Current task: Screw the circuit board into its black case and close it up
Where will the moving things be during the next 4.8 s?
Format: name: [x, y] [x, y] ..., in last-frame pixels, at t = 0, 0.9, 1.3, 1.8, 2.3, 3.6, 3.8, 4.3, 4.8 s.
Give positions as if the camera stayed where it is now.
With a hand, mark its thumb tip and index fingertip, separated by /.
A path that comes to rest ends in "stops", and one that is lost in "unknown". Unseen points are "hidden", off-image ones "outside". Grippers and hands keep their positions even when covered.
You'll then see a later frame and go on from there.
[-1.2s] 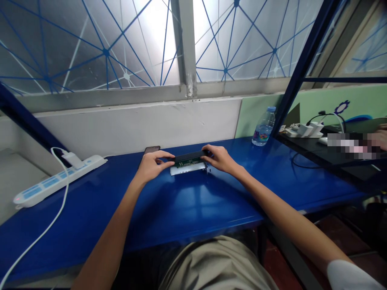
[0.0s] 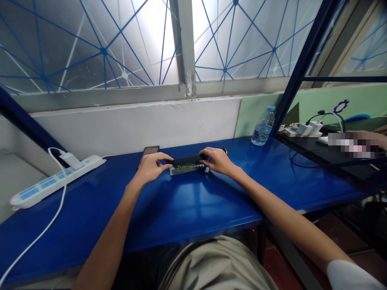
left hand: [174, 163]/[173, 161] [176, 176]/[176, 168] [175, 178]/[177, 166] [176, 179]/[177, 167] [175, 178]/[177, 164] stops
right hand: [202, 161]/[199, 157] [206, 171]/[200, 164] [206, 172]/[200, 165] [205, 174]/[200, 167] [203, 172]/[201, 160] [202, 176]/[202, 162] [202, 173]/[202, 160] [202, 171]/[201, 159] [200, 174]/[201, 160]

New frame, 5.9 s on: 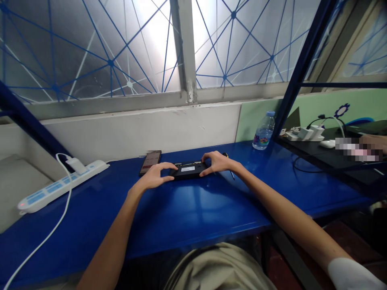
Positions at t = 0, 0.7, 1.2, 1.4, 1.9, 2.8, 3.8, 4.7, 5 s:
left hand: [175, 177]/[177, 170] [175, 178]/[177, 169] [176, 184]/[177, 169] stops
right hand: [201, 176]/[203, 164] [201, 179]/[203, 166] [204, 180]/[203, 167] stops

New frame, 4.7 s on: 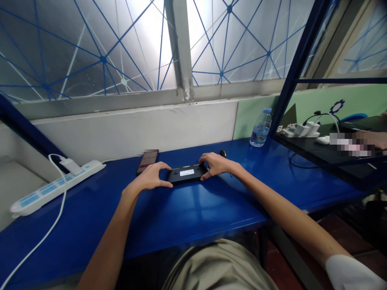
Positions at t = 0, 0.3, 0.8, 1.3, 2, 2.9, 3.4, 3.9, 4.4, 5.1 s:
black and yellow screwdriver: [224, 155] [224, 155] [224, 155] [224, 155] [224, 155] [225, 159] [224, 159] [219, 147] [218, 144] [213, 147]
left hand: [173, 185]/[171, 171] [173, 185]/[171, 171] [173, 184]/[171, 171] [173, 183]/[173, 168] [179, 183]/[179, 165] [177, 185]/[179, 168] [181, 184]/[180, 168] [185, 183]/[184, 168] stops
right hand: [202, 181]/[201, 167] [201, 180]/[200, 167] [201, 180]/[202, 167] [201, 179]/[198, 163] [199, 179]/[197, 162] [220, 156]/[225, 153] [218, 159]/[222, 156] [219, 144]/[217, 142] [217, 142]/[216, 137] [212, 145]/[212, 141]

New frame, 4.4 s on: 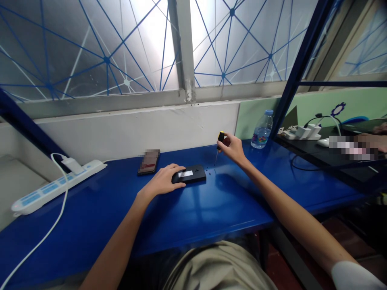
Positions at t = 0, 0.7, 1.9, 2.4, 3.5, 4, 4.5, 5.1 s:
black and yellow screwdriver: [220, 145] [214, 148] [214, 139] [214, 140] [216, 146] stops
left hand: [186, 184]/[185, 169] [186, 183]/[186, 169] [194, 174]/[193, 164] [204, 173]/[203, 164] [204, 172]/[205, 174] stops

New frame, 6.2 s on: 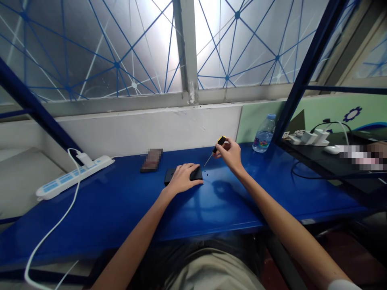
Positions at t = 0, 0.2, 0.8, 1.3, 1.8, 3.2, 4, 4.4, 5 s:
left hand: [203, 181]/[201, 166] [203, 181]/[201, 166] [201, 176]/[196, 158] stops

